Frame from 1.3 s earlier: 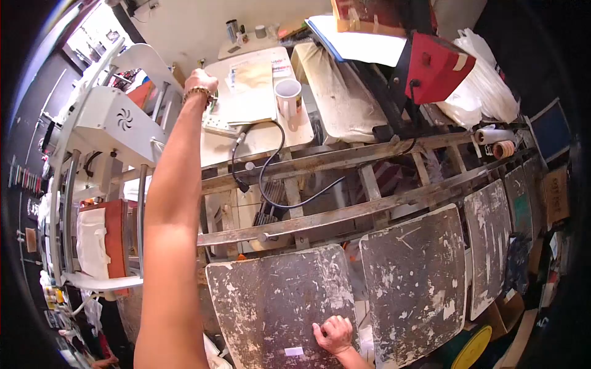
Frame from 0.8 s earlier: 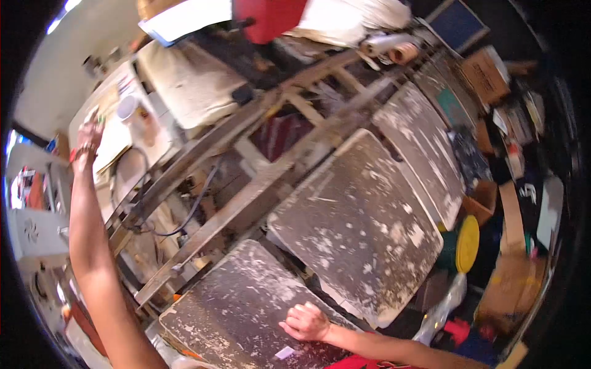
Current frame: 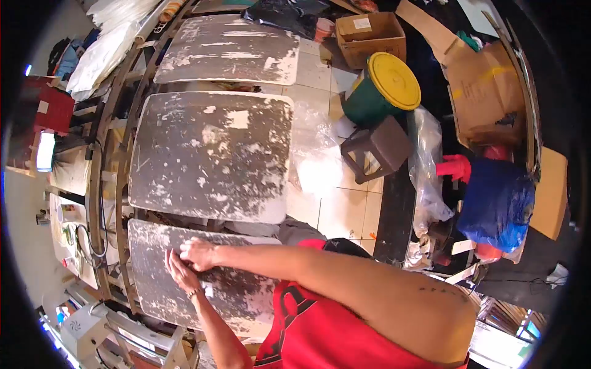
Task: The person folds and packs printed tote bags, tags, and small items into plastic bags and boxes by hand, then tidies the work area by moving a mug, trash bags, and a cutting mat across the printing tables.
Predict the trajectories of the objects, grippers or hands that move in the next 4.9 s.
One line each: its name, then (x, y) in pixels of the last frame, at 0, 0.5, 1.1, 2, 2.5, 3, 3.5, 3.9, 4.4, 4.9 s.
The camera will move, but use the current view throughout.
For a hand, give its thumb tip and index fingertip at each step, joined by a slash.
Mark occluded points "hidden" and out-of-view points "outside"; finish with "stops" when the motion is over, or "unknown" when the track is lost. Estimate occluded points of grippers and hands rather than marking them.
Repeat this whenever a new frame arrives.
black plastic mailer bag: (284, 15) (284, 15) (284, 15) (284, 15) (284, 15) (303, 3) (289, 0) (288, 10) (291, 41) (386, 183)
left hand: (175, 258)/(173, 251) (240, 280)/(232, 274) (332, 274)/(331, 276) (353, 172)/(345, 172) (343, 38)/(335, 9) outside (290, 0)/outside (306, 15)/(300, 12) (348, 20)/(331, 19) (401, 177)/(402, 182)
right hand: (193, 266)/(191, 260) (360, 244)/(365, 239) (552, 214)/(551, 222) (449, 155)/(446, 156) (405, 87)/(401, 87) (357, 11)/(351, 12) outside outside (317, 22)/(311, 34) (326, 135)/(322, 136)

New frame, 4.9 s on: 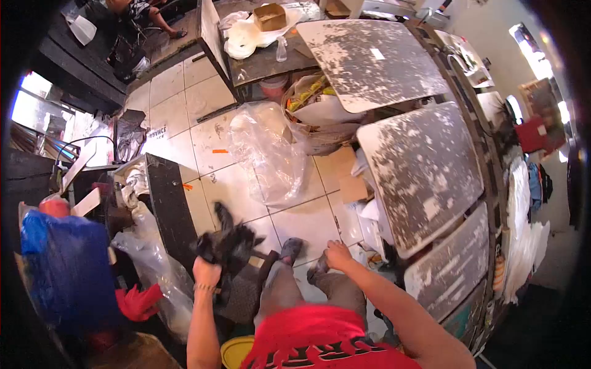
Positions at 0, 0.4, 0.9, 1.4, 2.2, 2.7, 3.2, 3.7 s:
black plastic mailer bag: (226, 245) (230, 290) (186, 256) (225, 238) (286, 208) (319, 234) (357, 250) (357, 250)
large clear plastic bag: (268, 154) (268, 154) (247, 155) (227, 209) (347, 226) (354, 244) (443, 316) (443, 316)
round brown disc: (447, 335) (447, 335) (447, 335) (447, 335) (447, 335) (447, 335) (446, 334) outside
left hand: (219, 259)/(213, 254) (219, 288)/(216, 286) (198, 280)/(193, 281) (238, 213)/(234, 204) (234, 199)/(239, 173) (351, 201)/(351, 183) (438, 312)/(437, 304) (462, 324)/(475, 315)
right hand: (326, 259)/(328, 255) (299, 191)/(295, 185) (230, 158)/(223, 150) (147, 158)/(103, 132) (462, 230)/(466, 218) (443, 322)/(446, 312) (445, 344)/(446, 349) outside

